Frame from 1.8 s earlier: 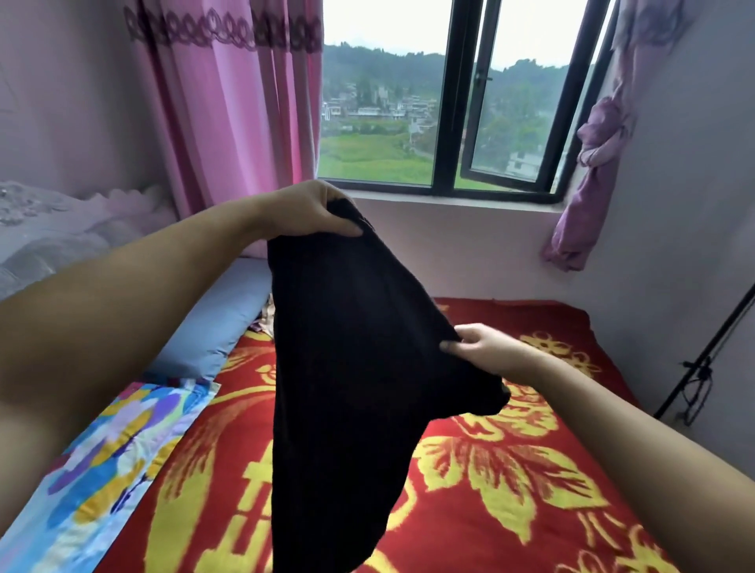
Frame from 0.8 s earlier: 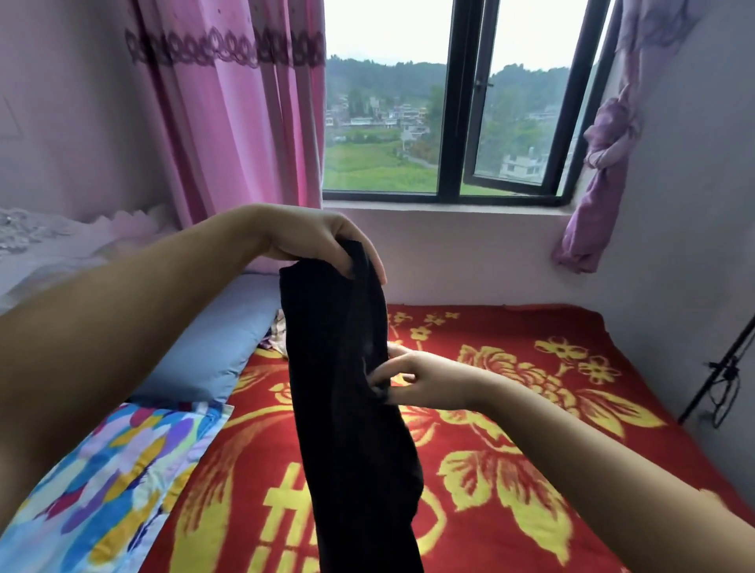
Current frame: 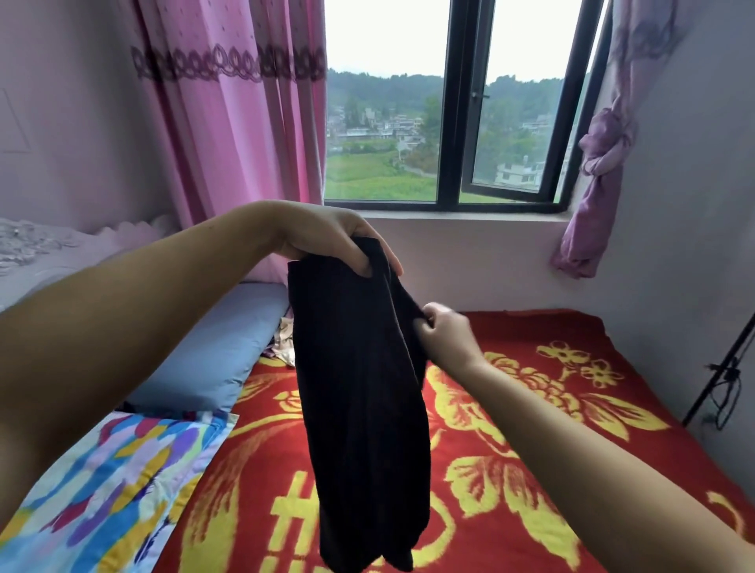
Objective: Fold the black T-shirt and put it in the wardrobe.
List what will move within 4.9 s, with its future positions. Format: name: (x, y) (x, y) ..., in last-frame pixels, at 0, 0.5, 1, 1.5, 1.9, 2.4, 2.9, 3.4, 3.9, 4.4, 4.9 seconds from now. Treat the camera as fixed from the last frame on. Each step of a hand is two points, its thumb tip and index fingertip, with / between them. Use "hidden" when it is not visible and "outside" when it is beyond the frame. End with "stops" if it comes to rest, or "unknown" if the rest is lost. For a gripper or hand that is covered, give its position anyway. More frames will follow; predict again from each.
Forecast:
black T-shirt: (360, 402) (369, 399) (364, 378) (379, 381) (377, 403) (384, 314) (403, 532) (404, 532) (406, 534) stops
left hand: (366, 276)/(395, 277) (375, 257)/(380, 257) (367, 234)/(373, 234) (334, 234)/(342, 232) (344, 267)/(351, 273) (332, 240)/(345, 234) outside outside outside outside outside
right hand: (417, 319)/(416, 326) (440, 367)/(422, 323) (413, 359)/(416, 374) (435, 346)/(434, 343) (483, 371)/(486, 380) (511, 298)/(510, 293) outside (484, 546)/(488, 537) (482, 535)/(484, 536) outside/(523, 566) (486, 555)/(482, 545)

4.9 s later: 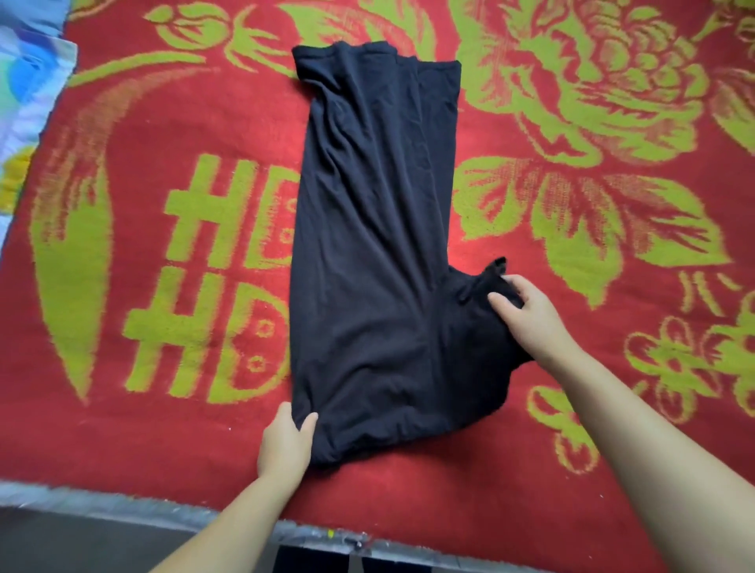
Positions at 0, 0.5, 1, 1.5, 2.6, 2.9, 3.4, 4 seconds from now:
black T-shirt: (380, 260) (363, 259) (373, 235) (370, 210) (377, 254) (372, 253) (370, 245) (377, 195)
left hand: (311, 414)/(297, 419) (326, 292)/(320, 266) (402, 251)/(396, 224) (400, 258)/(394, 221) (397, 247)/(392, 214) (337, 353)/(339, 314) (272, 401)/(310, 392) (301, 232)/(304, 222)
right hand: (489, 296)/(487, 284) (408, 249)/(404, 244) (434, 126)/(439, 115) (422, 65)/(423, 68) (400, 204)/(403, 166) (396, 330)/(393, 301) (429, 443)/(389, 401) (425, 240)/(420, 219)

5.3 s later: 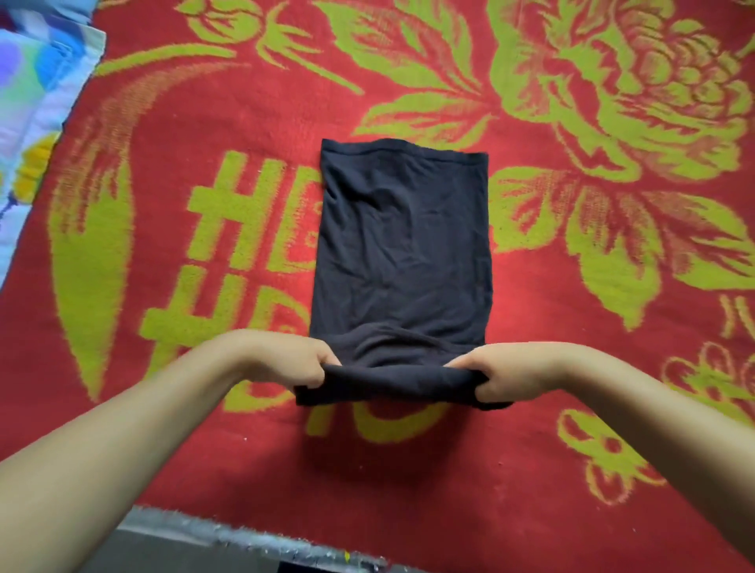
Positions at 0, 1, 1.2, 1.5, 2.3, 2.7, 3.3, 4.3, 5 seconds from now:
black T-shirt: (403, 284) (402, 253) (403, 245) (403, 244) (390, 310) (389, 311) (391, 311) (348, 225) hidden
left hand: (307, 385)/(328, 398) (341, 275)/(319, 243) (360, 355)/(372, 301) (325, 318)/(363, 290) (368, 257)/(360, 228) (306, 287)/(287, 254) (300, 350)/(279, 321) (234, 292)/(298, 215) unknown
right hand: (480, 388)/(447, 395) (462, 275)/(467, 242) (435, 361)/(423, 303) (456, 317)/(425, 289) (407, 264)/(409, 231) (478, 285)/(490, 257) (508, 361)/(519, 333) (434, 248)/(367, 172) unknown

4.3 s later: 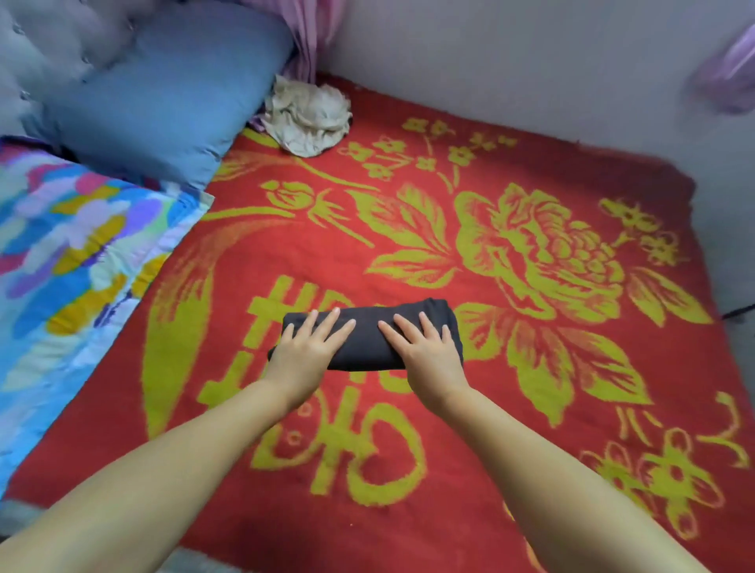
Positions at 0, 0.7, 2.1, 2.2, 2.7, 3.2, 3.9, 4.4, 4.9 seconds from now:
black T-shirt: (368, 337) outside hidden hidden outside outside outside stops
left hand: (298, 370)/(341, 329) outside unknown
right hand: (415, 354)/(383, 313) outside unknown

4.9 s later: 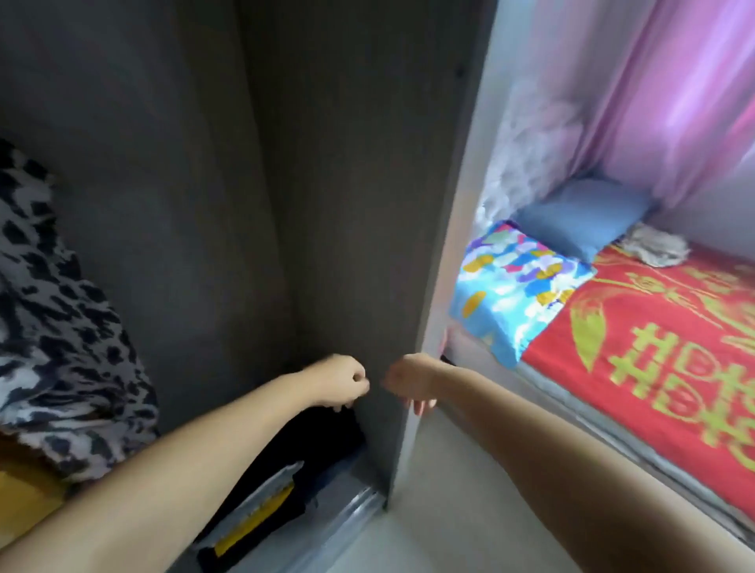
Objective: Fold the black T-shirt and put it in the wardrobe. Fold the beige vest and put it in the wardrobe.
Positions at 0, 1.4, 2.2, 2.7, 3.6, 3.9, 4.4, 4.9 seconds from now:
beige vest with black trim: (652, 246) (652, 246) (652, 246) (652, 246) (661, 261) (664, 247) outside outside
left hand: (364, 383)/(355, 398) (696, 226)/(686, 230) (638, 262)/(636, 264) (644, 265)/(654, 258) (657, 280)/(649, 282) (690, 205)/(672, 213) outside outside
right hand: (390, 381)/(402, 399) outside (659, 294)/(659, 293) (656, 302)/(658, 297) (648, 292)/(659, 282) (682, 226)/(678, 228) outside outside

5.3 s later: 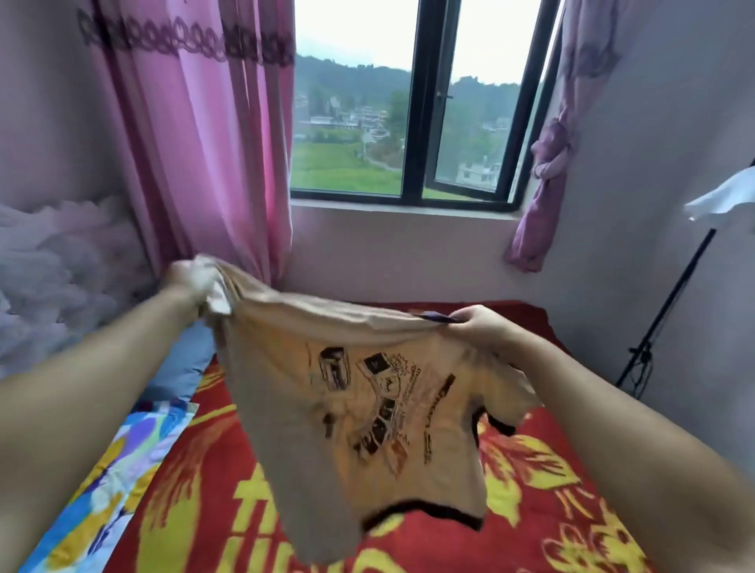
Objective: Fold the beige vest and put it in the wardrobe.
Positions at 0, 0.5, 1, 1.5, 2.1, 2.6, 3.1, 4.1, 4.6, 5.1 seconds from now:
beige vest with black trim: (366, 408) (399, 411) (333, 392) (338, 367) (366, 373) (368, 382) (368, 392) (352, 363) (345, 371) (362, 314)
left hand: (215, 275)/(226, 281) (377, 293)/(385, 299) (338, 258)/(332, 255) (352, 235)/(358, 254) (326, 307)/(323, 309) (283, 275)/(284, 289) (366, 261)/(377, 267) (389, 222)/(389, 236) (351, 275)/(349, 270) (351, 212)/(347, 221)
right hand: (442, 331)/(440, 339) (385, 308)/(383, 302) (373, 251)/(365, 255) (339, 266)/(341, 233) (400, 210)/(408, 221) (447, 242)/(455, 254) (350, 243)/(366, 252) (420, 285)/(418, 291) (402, 286)/(407, 285) (408, 233)/(402, 232)

